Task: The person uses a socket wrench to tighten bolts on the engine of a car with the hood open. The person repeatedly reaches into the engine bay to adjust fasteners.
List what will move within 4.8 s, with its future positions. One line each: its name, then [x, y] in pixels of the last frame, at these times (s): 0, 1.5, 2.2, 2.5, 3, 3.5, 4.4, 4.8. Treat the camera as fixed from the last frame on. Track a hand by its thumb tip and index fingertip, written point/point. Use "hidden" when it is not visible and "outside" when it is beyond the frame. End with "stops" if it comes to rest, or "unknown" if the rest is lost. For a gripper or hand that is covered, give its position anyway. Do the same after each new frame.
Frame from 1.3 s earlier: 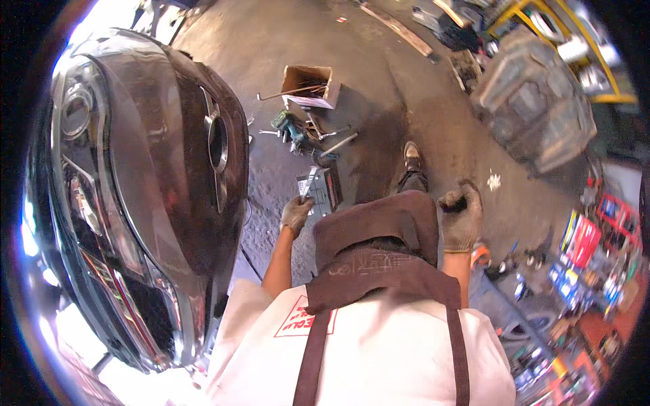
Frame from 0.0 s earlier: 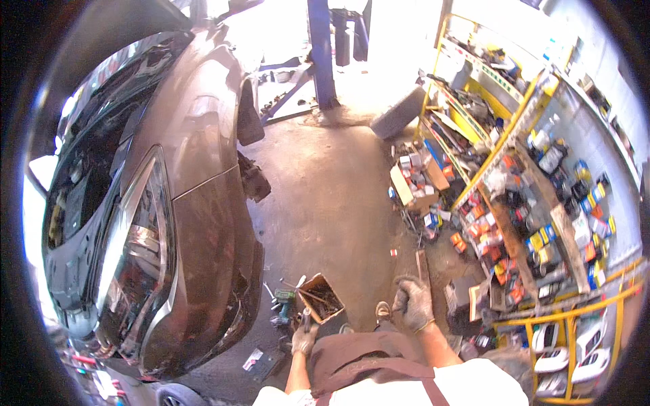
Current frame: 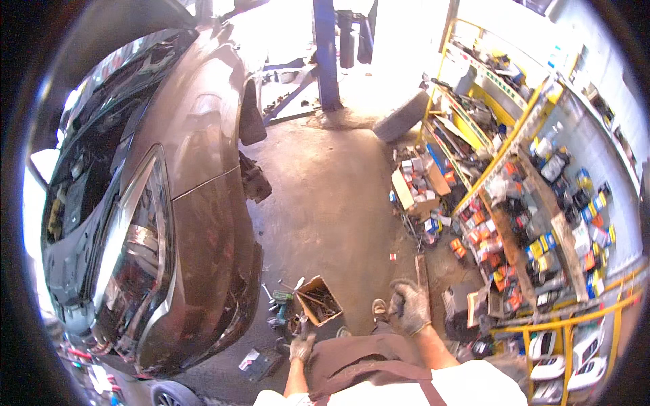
double-ended chrome socket wrench: [304, 328] [346, 398] hidden hidden hidden hidden hidden outside
left hand: [314, 338]/[310, 343] [351, 393]/[351, 395] outside outside outside outside outside outside
right hand: [400, 287]/[395, 285] [441, 315]/[435, 315] [441, 365]/[435, 366] [422, 381]/[418, 385] outside outside outside [131, 395]/[133, 396]

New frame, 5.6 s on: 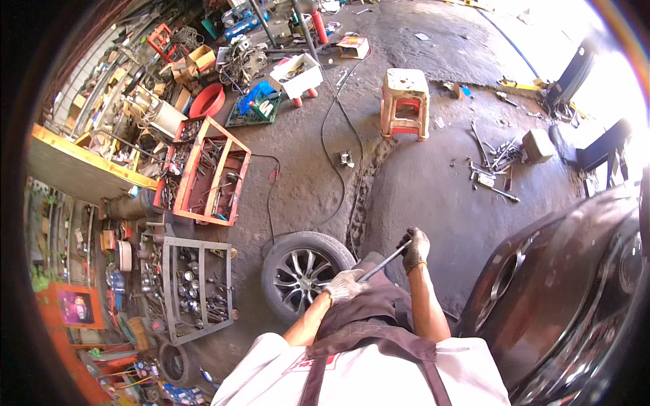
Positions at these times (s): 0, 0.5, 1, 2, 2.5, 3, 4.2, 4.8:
double-ended chrome socket wrench: [374, 270] [412, 171] [418, 122] [498, 83] [513, 70] [536, 75] [591, 101] [615, 119]
left hand: [370, 286]/[364, 278] [401, 183]/[399, 185] [408, 140]/[407, 145] [492, 78]/[484, 80] [510, 63]/[506, 67] [536, 68]/[532, 71] [592, 98]/[588, 99] [616, 119]/[613, 119]
right hand: [414, 228]/[411, 230] [464, 147]/[457, 145] [456, 103]/[452, 99] [522, 95]/[519, 93] [538, 88]/[534, 82] [552, 90]/[552, 88] [596, 108]/[595, 107] [615, 127]/[614, 126]

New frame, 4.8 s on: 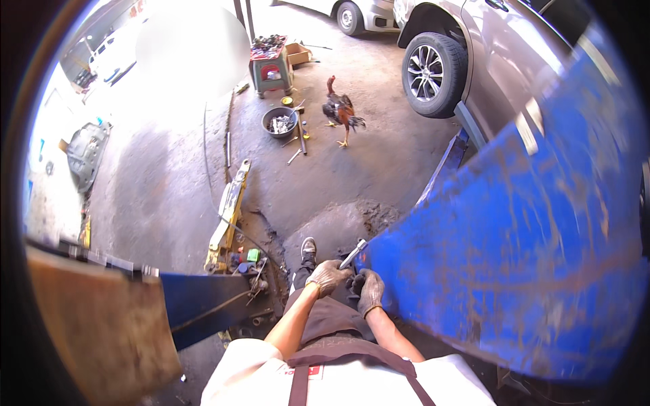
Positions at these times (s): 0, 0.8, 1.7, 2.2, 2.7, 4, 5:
double-ended chrome socket wrench: [345, 263] [374, 133] [313, 117] [334, 50] [335, 70] [318, 26] [337, 43]
left hand: [353, 272]/[346, 275] [378, 134]/[374, 138] [318, 122]/[318, 124] [339, 50]/[337, 54] [344, 70]/[342, 73] [315, 26]/[317, 27] [335, 48]/[334, 46]
right hand: [367, 270]/[362, 271] [396, 160]/[394, 158] [414, 101]/[414, 99] [402, 78]/[400, 77] [371, 31]/[370, 32] [314, 18]/[314, 20] [297, 31]/[294, 33]

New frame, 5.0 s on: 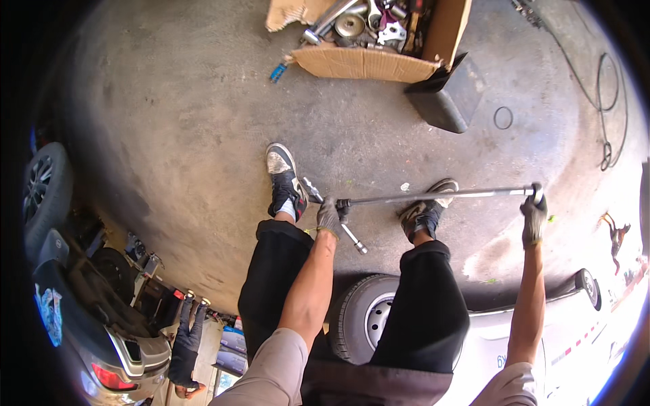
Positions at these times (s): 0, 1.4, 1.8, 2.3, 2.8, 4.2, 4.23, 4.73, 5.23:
double-ended chrome socket wrench: [336, 218] [166, 190] [140, 159] [38, 225] hidden hidden hidden hidden hidden
ratchet with long extension bar: [432, 196] [154, 155] [137, 115] hidden hidden hidden hidden hidden hidden
short chrome socket: hidden hidden hidden [176, 51] outside hidden hidden hidden hidden
left hand: [329, 195]/[340, 201] [164, 158]/[160, 152] [151, 139]/[149, 131] unknown
right hand: [528, 201]/[532, 185] [324, 39]/[329, 42] [352, 30]/[353, 29] [166, 57]/[181, 46] outside unknown

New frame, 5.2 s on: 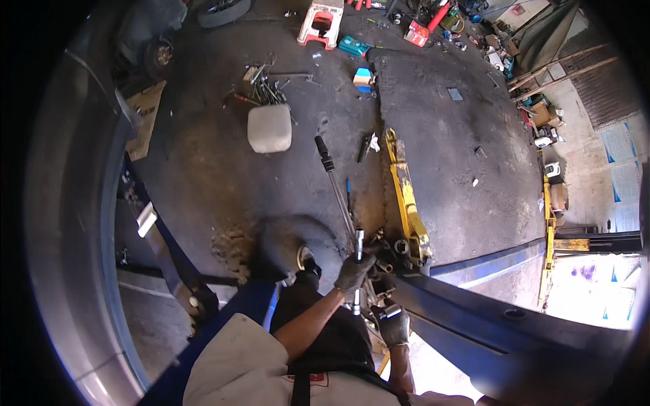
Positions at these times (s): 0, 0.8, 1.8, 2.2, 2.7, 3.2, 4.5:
double-ended chrome socket wrench: [357, 272] [327, 24] outside outside outside outside [134, 23]
ratchet with long extension bar: [347, 223] [336, 23] outside outside outside outside [139, 14]
short chrome socket: [391, 313] [387, 54] hidden hidden hidden outside [146, 4]
left hand: [373, 255]/[374, 264] [334, 14]/[338, 18] outside outside outside outside [130, 25]/[131, 25]
right hand: [372, 310]/[383, 303] [370, 56]/[371, 59] outside outside outside outside [147, 4]/[148, 4]

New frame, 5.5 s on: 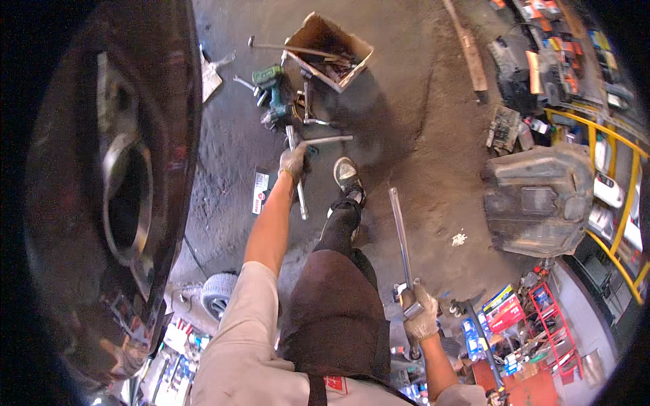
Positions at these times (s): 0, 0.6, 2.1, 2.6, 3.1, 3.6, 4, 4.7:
double-ended chrome socket wrench: [297, 173] [331, 211] [342, 179] [330, 165] [324, 130] [319, 148] [316, 161] [339, 226]
ratchet with long extension bar: [405, 264] [414, 156] [309, 130] [291, 124] [288, 111] [278, 99] stops
short chrome socket: [412, 310] [430, 214] [392, 199] [388, 202] [402, 197] [414, 178] [409, 137] [373, 164]
left hand: [297, 146]/[297, 156] [350, 181]/[357, 185] [343, 150]/[348, 158] [324, 132]/[331, 143] [309, 106]/[321, 113] [288, 128]/[300, 126] [276, 140]/[291, 132] [360, 199]/[354, 198]
right hand: [403, 297]/[407, 295] [417, 198]/[418, 194] [383, 194]/[377, 190] [377, 193]/[376, 191] [388, 185]/[387, 181] [398, 171]/[397, 164] [397, 136]/[396, 126] [369, 163]/[367, 148]

